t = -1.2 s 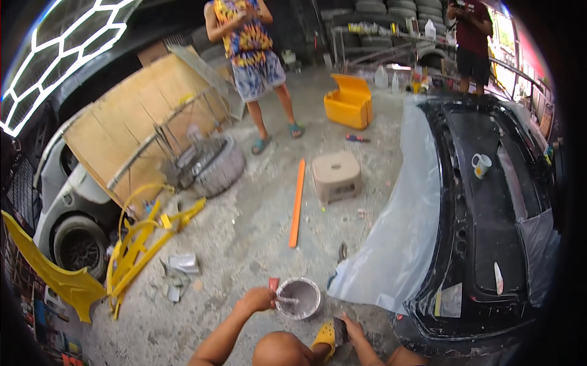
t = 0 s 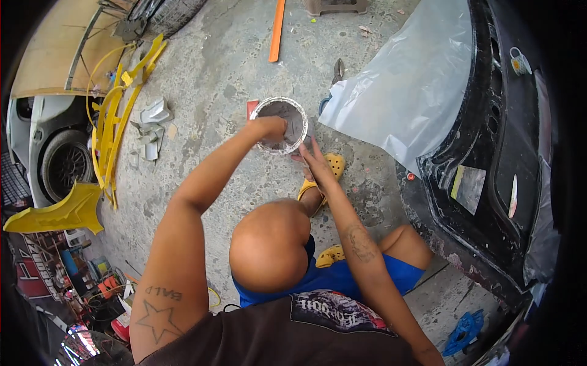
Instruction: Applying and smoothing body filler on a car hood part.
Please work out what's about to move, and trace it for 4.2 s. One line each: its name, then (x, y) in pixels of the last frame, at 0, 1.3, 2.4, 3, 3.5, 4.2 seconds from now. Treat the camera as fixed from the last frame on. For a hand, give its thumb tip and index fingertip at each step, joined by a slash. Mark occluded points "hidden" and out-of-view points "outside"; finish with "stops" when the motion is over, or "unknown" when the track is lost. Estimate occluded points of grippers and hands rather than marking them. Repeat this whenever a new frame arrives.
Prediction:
filler-coated mixing stick: (288, 140) (268, 123) (266, 114) (263, 113) (262, 114) (258, 115)
dark metal scraper with yellow-green edge: (307, 151) (310, 113) (312, 104) (307, 102) (307, 102) (305, 97)
left hand: (279, 137)/(279, 133) (234, 145)/(237, 133) (232, 136)/(237, 124) (232, 136)/(234, 124) (226, 137)/(229, 125) (227, 140)/(228, 127)
right hand: (305, 145)/(315, 140) (327, 102)/(321, 96) (319, 96)/(320, 82) (314, 95)/(315, 80) stops

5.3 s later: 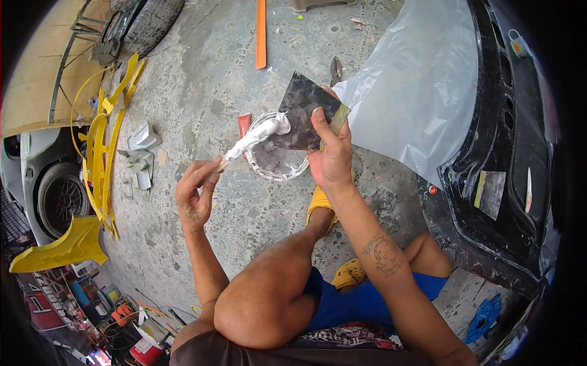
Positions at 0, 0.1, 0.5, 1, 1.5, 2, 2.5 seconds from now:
dark metal scraper with yellow-green edge: (309, 113) (310, 113) (312, 112) (314, 112) (324, 112) (337, 173) (320, 175)
left hand: (216, 175)/(218, 160) (217, 174)/(219, 160) (220, 173)/(223, 159) (218, 172)/(222, 156) (215, 172)/(221, 155) (283, 151)/(283, 152) (280, 148)/(281, 148)
right hand: (318, 111)/(320, 88) (318, 110)/(321, 88) (320, 109)/(322, 88) (322, 111)/(326, 87) (335, 109)/(335, 90) (343, 165)/(337, 150) (324, 167)/(315, 148)

